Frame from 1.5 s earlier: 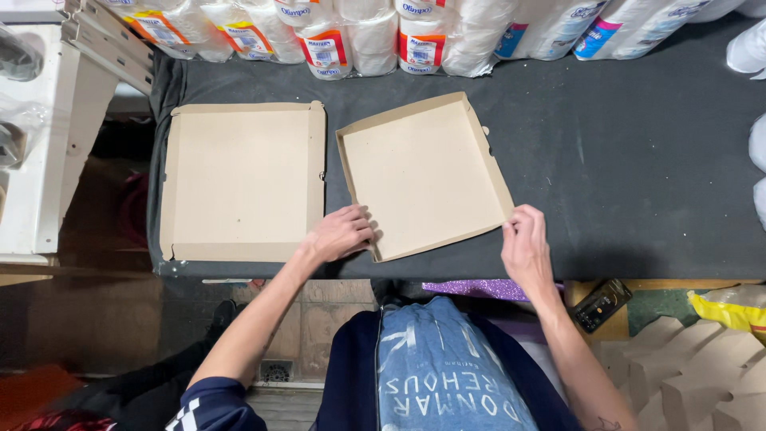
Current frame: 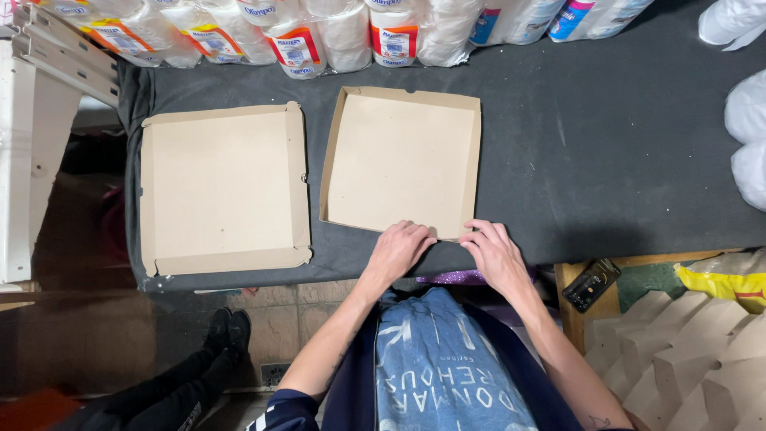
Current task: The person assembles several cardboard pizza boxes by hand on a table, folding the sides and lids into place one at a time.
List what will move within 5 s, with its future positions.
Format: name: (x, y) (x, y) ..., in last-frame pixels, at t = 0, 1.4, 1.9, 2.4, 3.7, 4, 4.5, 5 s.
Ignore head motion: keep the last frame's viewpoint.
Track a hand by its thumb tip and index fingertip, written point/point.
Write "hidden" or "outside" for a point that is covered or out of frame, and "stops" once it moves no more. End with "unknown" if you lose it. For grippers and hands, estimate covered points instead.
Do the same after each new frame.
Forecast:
brown cardboard pizza box tray: (402, 162) (415, 153) (412, 158) (422, 152) (406, 165) (413, 174) (409, 172) (388, 189)
left hand: (434, 241)/(426, 241) (441, 234)/(430, 240) (421, 258)/(418, 241) (371, 235)/(366, 219) (436, 254)/(432, 254) (396, 263)/(405, 250) (387, 254)/(388, 227) (365, 264)/(371, 261)
right hand: (465, 245)/(466, 243) (451, 244)/(451, 242) (468, 251)/(469, 250) (484, 228)/(483, 227) (458, 256)/(459, 253) (486, 256)/(483, 252) (498, 210)/(489, 191) (504, 174)/(508, 149)

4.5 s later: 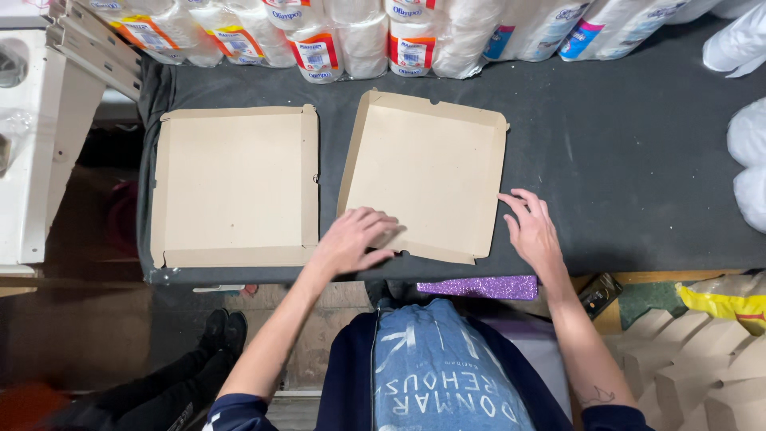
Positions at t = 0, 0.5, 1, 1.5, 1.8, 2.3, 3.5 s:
brown cardboard pizza box tray: (424, 175) (404, 190) (382, 215) (417, 207) (400, 233) (244, 174) (232, 187)
left hand: (398, 254)/(400, 228) (378, 262)/(383, 259) (355, 307)/(350, 265) (311, 244)/(319, 235) (264, 240)/(272, 234) (157, 232)/(143, 212) (161, 224)/(146, 220)
right hand: (509, 217)/(501, 198) (516, 182)/(521, 158) (465, 190)/(454, 177) (519, 188)/(519, 168) (488, 203)/(471, 203) (324, 198)/(348, 154) (287, 234)/(317, 209)

